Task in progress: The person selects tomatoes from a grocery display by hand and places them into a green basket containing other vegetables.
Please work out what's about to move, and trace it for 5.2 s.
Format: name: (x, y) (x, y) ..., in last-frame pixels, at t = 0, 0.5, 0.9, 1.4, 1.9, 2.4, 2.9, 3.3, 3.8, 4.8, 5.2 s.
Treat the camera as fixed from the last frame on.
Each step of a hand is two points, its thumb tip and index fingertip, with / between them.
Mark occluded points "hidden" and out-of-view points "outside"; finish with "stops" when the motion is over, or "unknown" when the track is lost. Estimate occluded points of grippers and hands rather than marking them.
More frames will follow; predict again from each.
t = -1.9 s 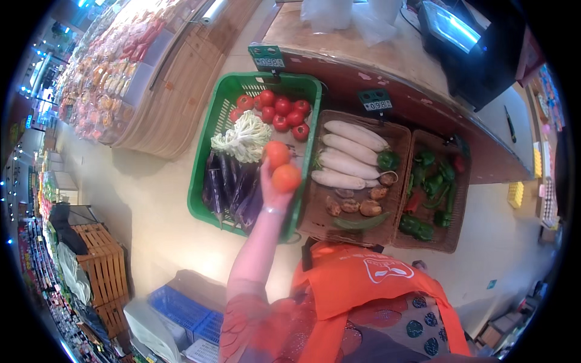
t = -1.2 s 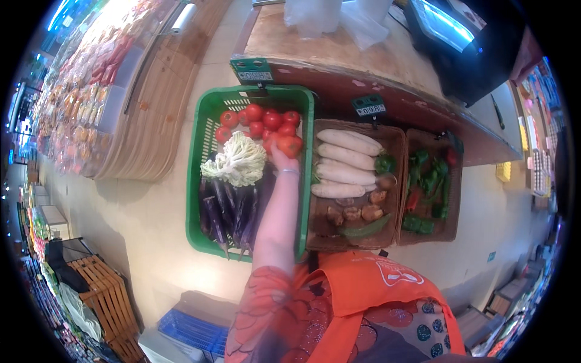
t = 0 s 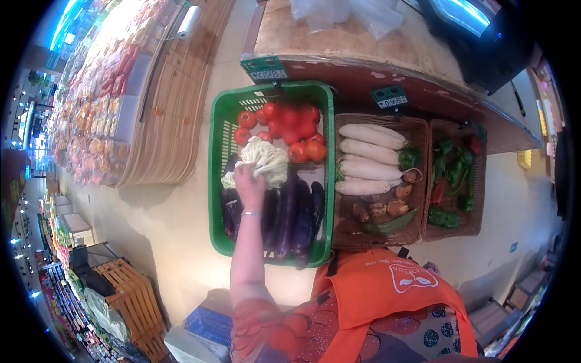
white cauliflower: (261, 163) hidden hidden hidden (341, 205) (412, 220) (447, 195) (442, 184) stops
dark gray cloth: hidden hidden hidden (411, 270) (411, 278) (432, 263) (441, 231) (426, 219) (424, 246) (415, 238) (416, 243)
right hand: (425, 271)/(426, 263) (423, 266)/(423, 258) (424, 265)/(423, 257) (417, 269)/(417, 262) (415, 277)/(415, 271) (442, 259)/(435, 245) (455, 215)/(454, 198) (431, 203)/(430, 195) (416, 237)/(425, 218) (415, 234)/(420, 223) (420, 232)/(426, 224)

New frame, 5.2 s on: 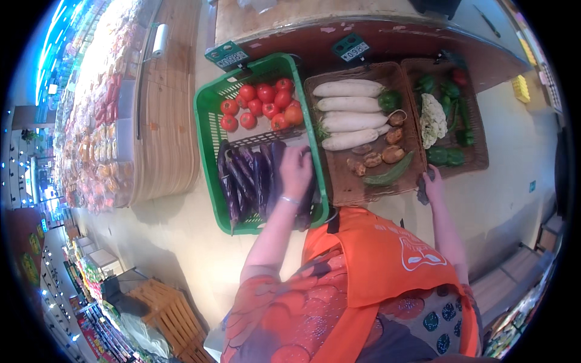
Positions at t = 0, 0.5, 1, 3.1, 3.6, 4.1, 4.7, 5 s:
dark gray cloth: (424, 188) (414, 251) (391, 241) (384, 215) stops
orange-red tomato: (281, 122) (281, 122) (282, 118) (261, 120) stops
red tomato: (282, 99) (282, 99) (282, 99) (286, 99) (278, 105) (297, 117) (301, 123) (301, 123)
left hand: (307, 157)/(306, 151) (395, 217)/(396, 208) (289, 120)/(283, 107) (291, 109)/(281, 91) (267, 101)/(278, 100) (288, 121)/(286, 112) (255, 138)/(251, 128) (243, 132)/(247, 119)
right hand: (425, 175)/(430, 166) (431, 240)/(429, 236) (403, 226)/(398, 227) (392, 199)/(393, 199) stops

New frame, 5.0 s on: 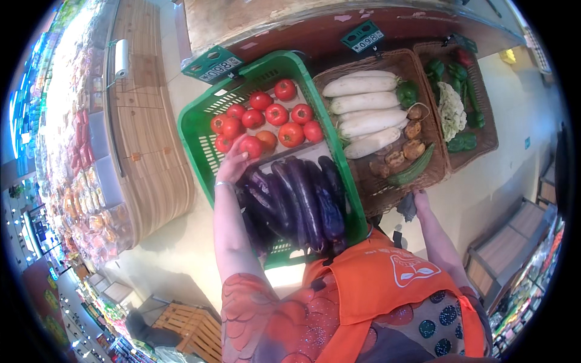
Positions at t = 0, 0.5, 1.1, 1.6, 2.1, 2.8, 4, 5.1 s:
red tomato: (253, 119) (255, 113) (259, 111) (276, 134) (293, 116) (293, 116) (293, 116) hidden
red tomato: (231, 128) (231, 128) (231, 128) (231, 128) (232, 127) (249, 126) (249, 126) hidden
red tomato: (219, 123) (219, 123) (219, 123) (219, 123) (219, 123) (220, 123) (234, 129) hidden
left hand: (248, 154)/(247, 135) (270, 100)/(249, 98) (264, 122)/(249, 103) (275, 142)/(264, 121) (241, 124)/(228, 117) (233, 117)/(231, 116) (239, 132)/(225, 127) (265, 119)/(257, 111)
right hand: (413, 188)/(412, 187) (413, 190)/(411, 189) (411, 191)/(411, 191) (412, 188)/(411, 189) (414, 190)/(414, 188) (415, 189)/(415, 190) (416, 190)/(415, 190) (404, 181)/(400, 181)

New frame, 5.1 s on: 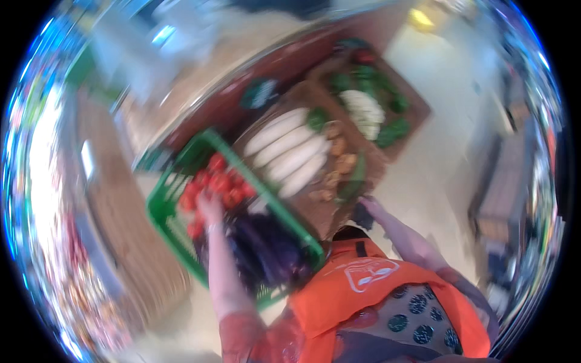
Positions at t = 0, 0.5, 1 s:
dark gray cloth: (362, 215) (373, 210) (438, 221)
left hand: (211, 196)/(204, 191) (369, 192)/(367, 187) (435, 215)/(434, 212)
right hand: (357, 197)/(356, 198) (377, 197)/(371, 194) (444, 229)/(442, 216)

